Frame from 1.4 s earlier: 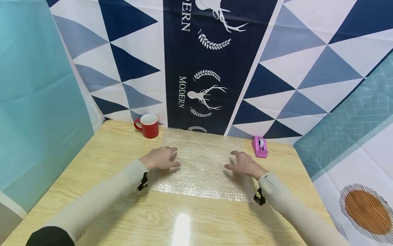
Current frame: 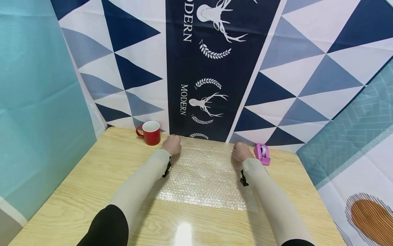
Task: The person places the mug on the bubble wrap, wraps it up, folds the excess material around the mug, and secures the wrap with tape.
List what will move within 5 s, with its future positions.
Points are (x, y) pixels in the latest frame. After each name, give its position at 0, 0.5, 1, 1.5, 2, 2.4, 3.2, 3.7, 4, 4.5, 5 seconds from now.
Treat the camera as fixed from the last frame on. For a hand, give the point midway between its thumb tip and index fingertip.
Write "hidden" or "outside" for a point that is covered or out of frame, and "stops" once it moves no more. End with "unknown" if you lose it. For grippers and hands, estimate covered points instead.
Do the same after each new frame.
clear bubble wrap sheet: (206, 171) (205, 171) (205, 173) (205, 178) (204, 181) (204, 185) (202, 193) (201, 194) (201, 196) stops
left hand: (185, 146) (184, 147) (183, 149) (182, 153) (181, 157) (180, 160) (179, 165) (178, 167) (177, 169) stops
right hand: (241, 152) (240, 156) (241, 159) (241, 163) (241, 165) (241, 169) (242, 174) (243, 176) stops

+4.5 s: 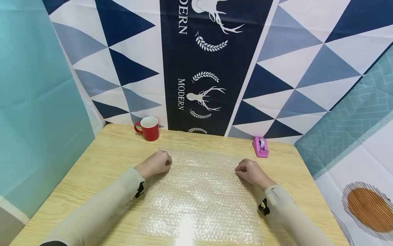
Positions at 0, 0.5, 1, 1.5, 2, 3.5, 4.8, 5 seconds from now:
left hand: (175, 167) (176, 167) (176, 167) (175, 167) (174, 168) (166, 133) (157, 125) (156, 126)

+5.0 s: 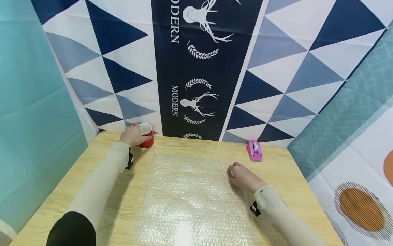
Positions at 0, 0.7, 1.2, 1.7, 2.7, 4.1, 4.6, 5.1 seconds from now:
red mug with white interior: (145, 136) (143, 136) (147, 139) (161, 142) (195, 173) (198, 181) stops
left hand: (151, 131) (149, 132) (155, 137) (168, 140) (202, 171) (204, 181) stops

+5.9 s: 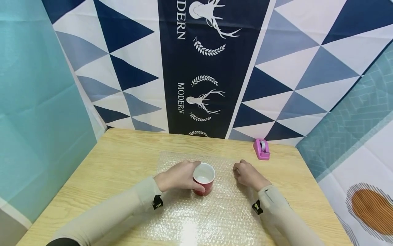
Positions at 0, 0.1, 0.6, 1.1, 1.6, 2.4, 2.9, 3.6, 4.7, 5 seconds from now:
left hand: (210, 180) (210, 180) (205, 172) (194, 157) (186, 152) (176, 149) (173, 147) (169, 152) stops

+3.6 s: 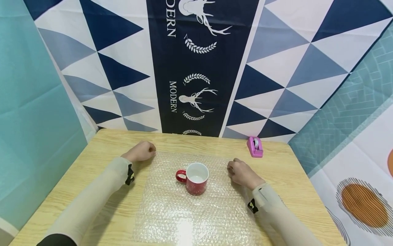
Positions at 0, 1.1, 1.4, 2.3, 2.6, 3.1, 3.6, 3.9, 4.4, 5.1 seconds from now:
left hand: (162, 152) (161, 152) (163, 152) (163, 148) (166, 146) (174, 148) (180, 154) (185, 158) (194, 168) (202, 180)

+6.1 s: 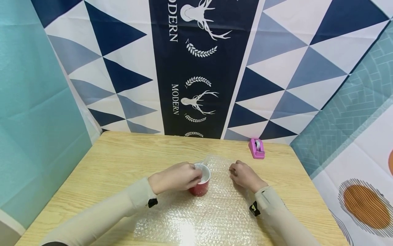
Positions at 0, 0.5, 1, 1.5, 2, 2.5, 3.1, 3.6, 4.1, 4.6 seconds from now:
left hand: (205, 181) (199, 183) (202, 174) stops
right hand: (237, 173) (237, 173) (236, 173) (237, 172) (237, 172) (236, 172) (241, 166) (247, 161) (246, 164) (246, 166)

